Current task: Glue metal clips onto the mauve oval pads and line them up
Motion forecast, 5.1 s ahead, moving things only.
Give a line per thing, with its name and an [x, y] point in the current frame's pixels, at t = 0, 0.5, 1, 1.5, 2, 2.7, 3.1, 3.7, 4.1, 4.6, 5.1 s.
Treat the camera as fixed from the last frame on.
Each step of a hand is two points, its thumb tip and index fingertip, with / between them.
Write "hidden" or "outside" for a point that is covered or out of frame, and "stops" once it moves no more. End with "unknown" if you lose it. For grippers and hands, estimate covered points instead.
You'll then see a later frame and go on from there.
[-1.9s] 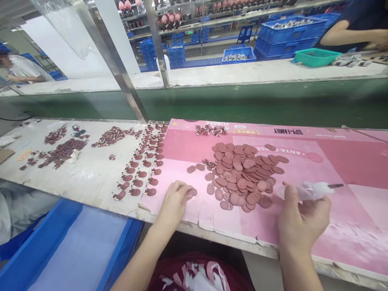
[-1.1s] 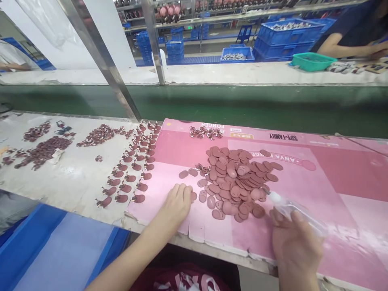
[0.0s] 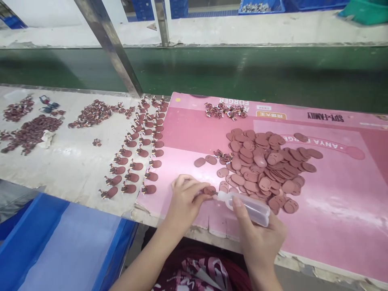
clear plastic glue bottle: [247, 208] [250, 208] [247, 208] [255, 211] [250, 210] [270, 217] [386, 219] [342, 215] stops
small mauve and white clip: hidden hidden hidden hidden hidden hidden hidden hidden [218, 156] [210, 191] [211, 195]
right hand: [235, 197]/[236, 200] [236, 198]/[237, 199] [236, 198]/[236, 199] [241, 198]/[240, 201] [237, 199]/[239, 203] [257, 207]/[255, 205] [347, 209]/outside [260, 187]/[260, 178] [220, 155]/[221, 159] [213, 194]/[209, 182] [213, 197]/[210, 195]

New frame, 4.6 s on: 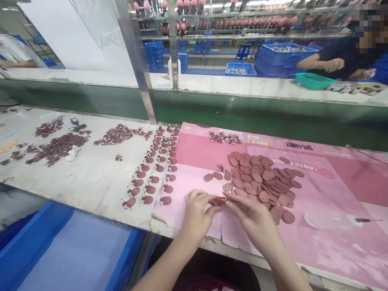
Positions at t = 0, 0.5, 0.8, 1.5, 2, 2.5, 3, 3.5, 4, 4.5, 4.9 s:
left hand: [217, 207]/[222, 201] [218, 207]/[223, 202] [218, 207]/[223, 203] [218, 208]/[222, 200] [215, 207]/[221, 200] [214, 207]/[221, 199] [215, 207]/[222, 199] [217, 209]/[222, 199] [213, 207]/[219, 198] [214, 205]/[220, 195] [218, 203]/[220, 193]
right hand: [226, 201]/[221, 193] [227, 204]/[222, 205] [226, 202]/[223, 202] [223, 203]/[221, 204] [223, 201]/[221, 203] [223, 201]/[222, 204] [222, 201]/[221, 207] [221, 198]/[221, 205] [219, 198]/[220, 206] [216, 193]/[218, 200] [214, 193]/[217, 197]

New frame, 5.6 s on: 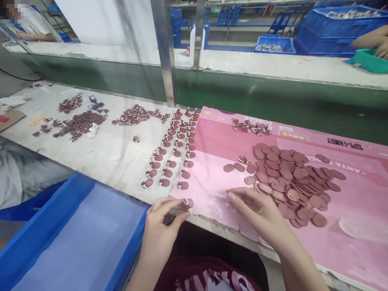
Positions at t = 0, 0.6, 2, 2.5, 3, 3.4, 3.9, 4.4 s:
mauve oval pad: [189, 203] [173, 199] [184, 196] [184, 196] [184, 196] stops
small mauve and white clip: [185, 202] [173, 201] [178, 196] [178, 196] [178, 197] [184, 196] [194, 195] [229, 198]
left hand: [184, 210]/[185, 202] [170, 205]/[170, 198] [175, 209]/[174, 200] [181, 207]/[168, 197] [185, 199]/[178, 195] [182, 205]/[179, 194] [182, 210]/[171, 196] [188, 201]/[182, 196]
right hand: [229, 194]/[225, 195] [180, 223]/[175, 204] [248, 234]/[250, 231] unknown

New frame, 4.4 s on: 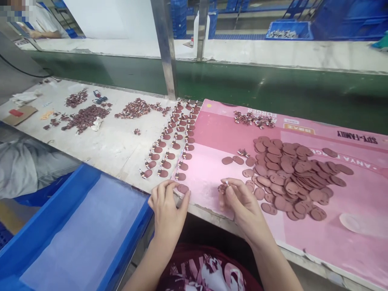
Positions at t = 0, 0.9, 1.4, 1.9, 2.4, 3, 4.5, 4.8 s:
mauve oval pad: [182, 188] [215, 192] [216, 191] [216, 192] [215, 192] [215, 190] [212, 189] [212, 188]
small mauve and white clip: [222, 188] [234, 189] [221, 193] [219, 194] [219, 195] [219, 193] stops
left hand: [185, 191]/[179, 186] [221, 197]/[216, 192] [220, 194]/[219, 189] [217, 193]/[219, 189] [215, 193]/[218, 189] [211, 192]/[216, 180] [211, 194]/[218, 188] [212, 195]/[218, 187]
right hand: [226, 186]/[219, 184] [238, 189]/[234, 181] [223, 189]/[220, 189] [221, 189]/[218, 190] [219, 189]/[217, 191] [217, 185]/[215, 189] [214, 183]/[211, 188] [216, 180]/[212, 189]

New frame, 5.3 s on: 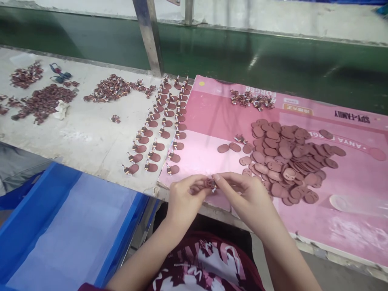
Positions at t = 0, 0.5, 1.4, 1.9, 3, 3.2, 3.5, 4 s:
mauve oval pad: [208, 183] [210, 183] [211, 187] [220, 190] [191, 198] [178, 196] [176, 184] [172, 182]
small mauve and white clip: [213, 185] [214, 186] hidden hidden [187, 197] [175, 195] [171, 184] [167, 183]
left hand: [208, 190]/[212, 181] [210, 187]/[212, 182] [216, 188]/[218, 185] [226, 192]/[226, 187] [198, 209]/[188, 192] [181, 205]/[172, 183] [155, 197]/[154, 185] [143, 193]/[140, 184]
right hand: [214, 176]/[206, 181] [215, 178]/[209, 181] [219, 182]/[215, 182] [227, 183]/[222, 182] [196, 201]/[193, 199] [178, 195]/[179, 196] [178, 183]/[176, 186] [178, 182]/[172, 184]

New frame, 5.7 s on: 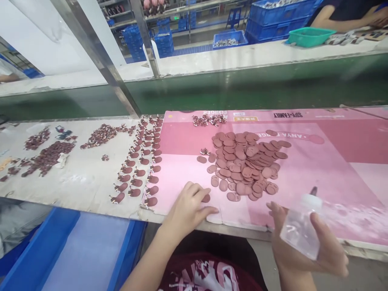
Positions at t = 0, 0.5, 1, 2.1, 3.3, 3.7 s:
clear plastic glue bottle: [302, 229] [283, 212] [270, 204] [233, 196] stops
left hand: [214, 205]/[215, 194] [207, 198]/[213, 202] [210, 199]/[211, 196] [214, 203]/[209, 194] stops
right hand: [266, 203]/[305, 214] [263, 201]/[263, 195] [253, 197]/[253, 193] [224, 194]/[227, 205] [224, 195]/[225, 201] [224, 194]/[224, 200]

